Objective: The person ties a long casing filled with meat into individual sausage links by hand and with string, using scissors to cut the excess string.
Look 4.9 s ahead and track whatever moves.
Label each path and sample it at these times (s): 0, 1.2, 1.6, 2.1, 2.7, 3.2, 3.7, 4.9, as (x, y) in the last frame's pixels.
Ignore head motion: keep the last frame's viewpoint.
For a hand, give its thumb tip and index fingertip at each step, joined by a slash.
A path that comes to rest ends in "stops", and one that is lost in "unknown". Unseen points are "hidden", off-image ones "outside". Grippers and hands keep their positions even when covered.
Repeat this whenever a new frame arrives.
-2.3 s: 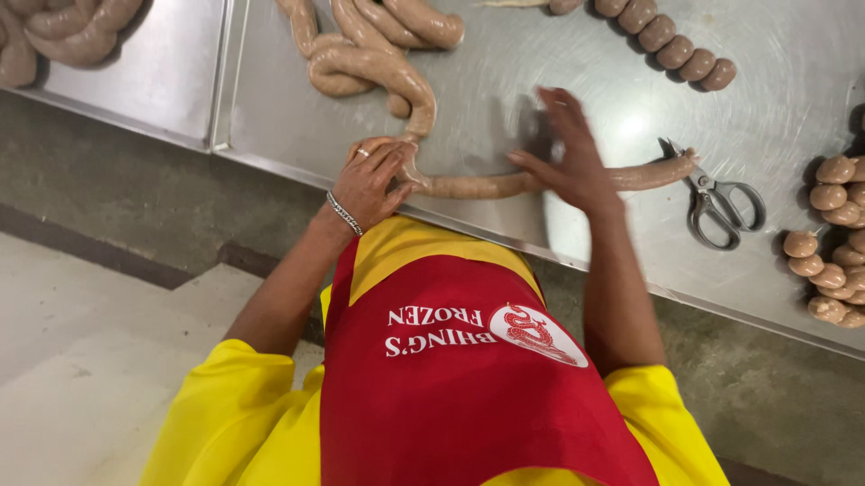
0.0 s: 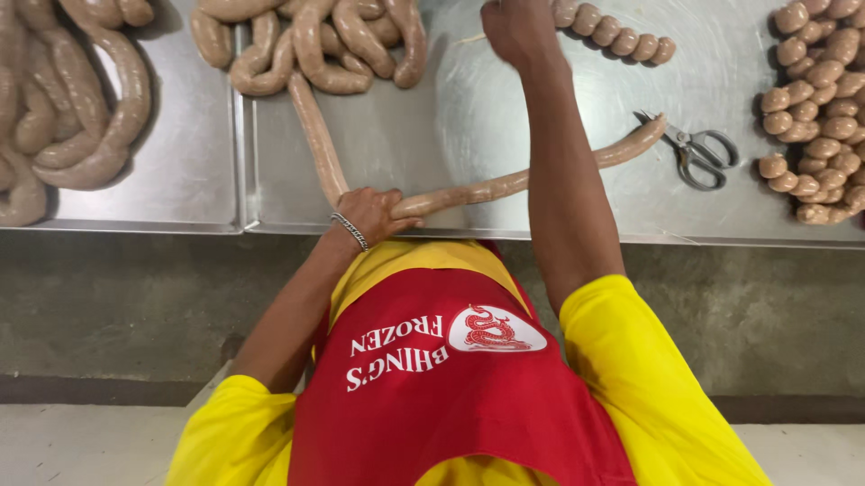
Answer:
long meat-filled sausage casing: (392, 209) (367, 203) (373, 179) (373, 178) (404, 188) (407, 196) (424, 199) (413, 215)
thin white string: hidden hidden (625, 169) (625, 169) (625, 169) (673, 244) (641, 243) (677, 302)
left hand: (423, 225)/(391, 210) (383, 216)/(368, 210) (389, 212)/(369, 171) (436, 218)/(428, 196) (485, 238)/(453, 222) (519, 232)/(506, 187) (551, 198)/(542, 215) (534, 192)/(538, 212)
right hand: (479, 15)/(486, 9) (448, 187)/(456, 180) (481, 190)/(489, 184) (504, 196)/(520, 184) (506, 232)/(528, 209) (695, 256)/(682, 259) (665, 260)/(671, 238) (608, 347)/(607, 354)

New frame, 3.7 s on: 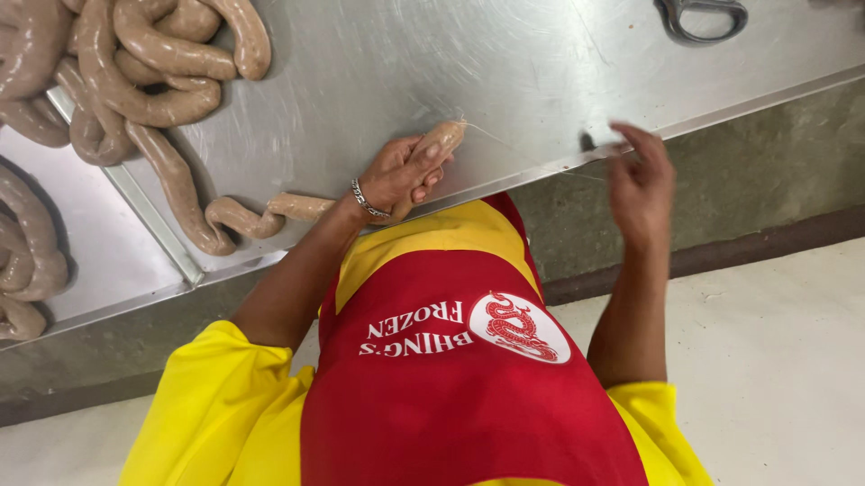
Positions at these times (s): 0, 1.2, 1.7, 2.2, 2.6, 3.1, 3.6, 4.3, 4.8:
long meat-filled sausage casing: (291, 207) (296, 222) (287, 216) (270, 212) (274, 228) (265, 215) (270, 207) (275, 214) (270, 204)
thin white string: (574, 151) (651, 199) (649, 200) (647, 201) (681, 187) (663, 203) (640, 222) (556, 157) (539, 183)
left hand: (438, 144)/(445, 160) (430, 135)/(442, 158) (429, 150)/(434, 157) (420, 135)/(419, 170) (406, 126)/(416, 149) (401, 146)/(406, 149) (408, 135)/(410, 168) (395, 143)/(374, 116) (375, 123)/(380, 157)
right hand: (618, 157)/(618, 127) (590, 266)/(592, 273) (540, 98)/(530, 48) (739, 217)/(735, 193) (602, 274)/(588, 287) (470, 116)/(466, 93) (716, 248)/(721, 234) (650, 126)/(644, 111) (488, 191)/(471, 169)

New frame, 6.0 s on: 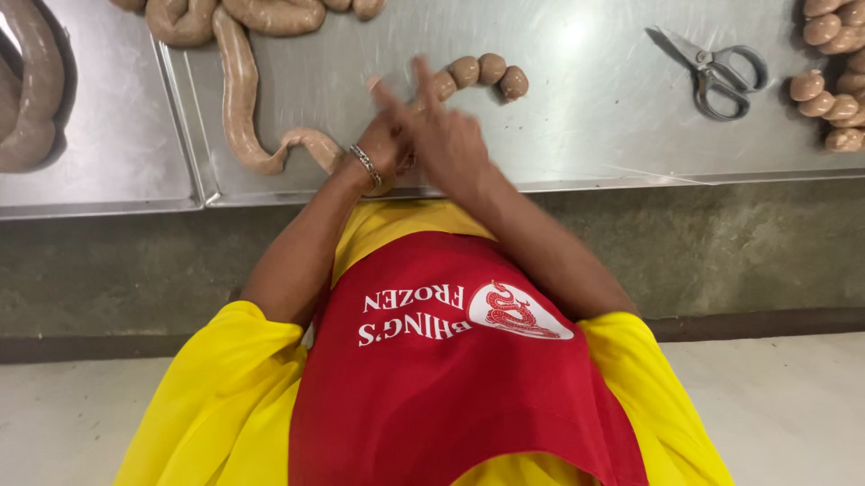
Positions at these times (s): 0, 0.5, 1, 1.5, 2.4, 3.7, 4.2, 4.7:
long meat-filled sausage casing: (319, 146) (324, 143) (326, 162) (323, 160) (323, 150) (315, 164) (321, 151) (311, 157)
short chain of sausage links: hidden hidden hidden hidden hidden outside (479, 15) (450, 1)
thin white string: (635, 173) (582, 217) (567, 260) (581, 265) (606, 274) (487, 152) hidden hidden
left hand: (428, 114)/(430, 134) (434, 114)/(431, 140) (424, 111)/(420, 135) (423, 115)/(426, 140) (436, 101)/(439, 120) (420, 88)/(450, 118) (417, 95)/(431, 122) (422, 102)/(436, 125)
right hand: (443, 132)/(411, 85) (646, 256)/(638, 252) (595, 279)/(589, 282) (441, 148)/(413, 92) (626, 289)/(623, 300) (508, 15)/(493, 6) (437, 137)/(429, 129) (436, 109)/(428, 112)

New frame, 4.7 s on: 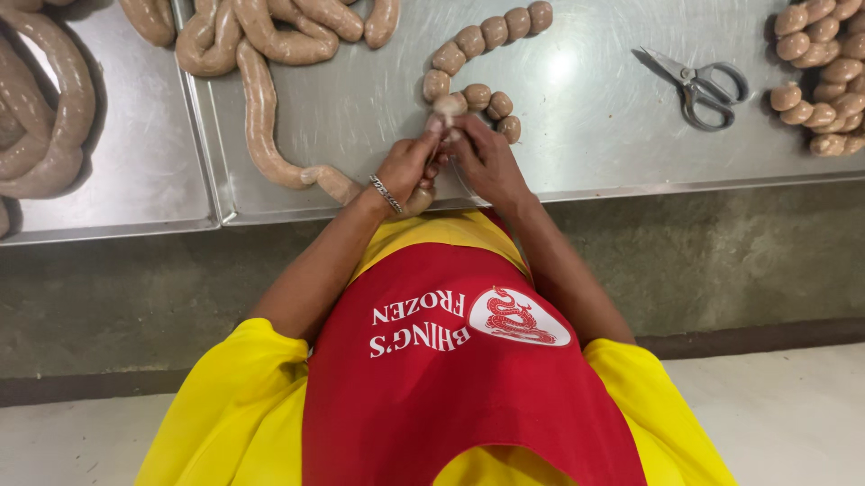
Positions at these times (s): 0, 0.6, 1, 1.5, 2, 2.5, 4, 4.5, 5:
short chain of sausage links: (469, 42) (474, 66) (468, 64) (473, 67) (468, 68) (458, 63) (448, 48) (431, 63) (418, 51)
thin white string: hidden hidden hidden (479, 174) (546, 216) hidden (567, 227) (665, 173) (670, 200)
left hand: (439, 130)/(451, 152) (434, 144)/(442, 158) (427, 145)/(437, 150) (425, 147)/(432, 152) (434, 146)/(443, 150) (434, 140)/(441, 143) (426, 131)/(434, 136) (424, 130)/(431, 134) (435, 137)/(443, 145)
right hand: (454, 137)/(445, 139) (444, 164)/(443, 162) (443, 168)/(442, 179) (511, 192)/(504, 192) (593, 219)/(618, 203) (512, 93)/outside (616, 217)/(616, 198) (482, 111)/(443, 26) (476, 206)/(444, 178)

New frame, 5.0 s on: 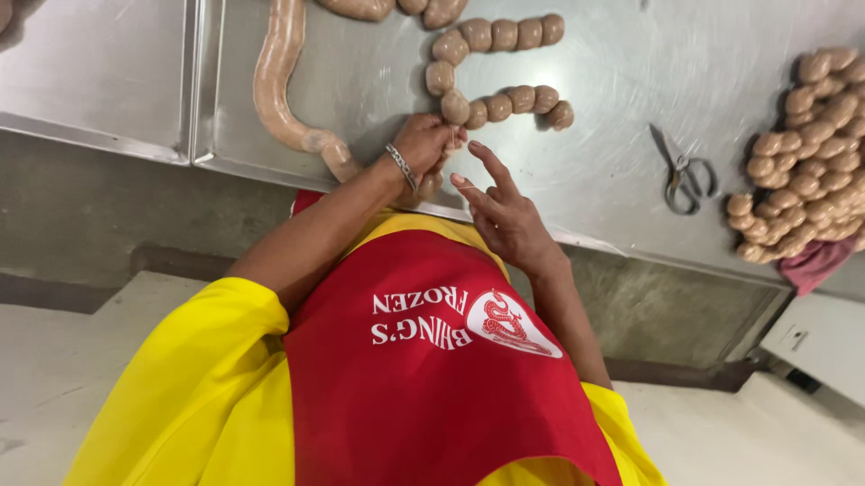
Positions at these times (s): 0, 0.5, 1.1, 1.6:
short chain of sausage links: (474, 35) (481, 27) (496, 38) (484, 30)
thin white string: (645, 261) (634, 277) (624, 283) (532, 272)
right hand: (483, 212)/(467, 175) (689, 293)/(705, 284) (695, 308)/(687, 308) (555, 284)/(549, 292)

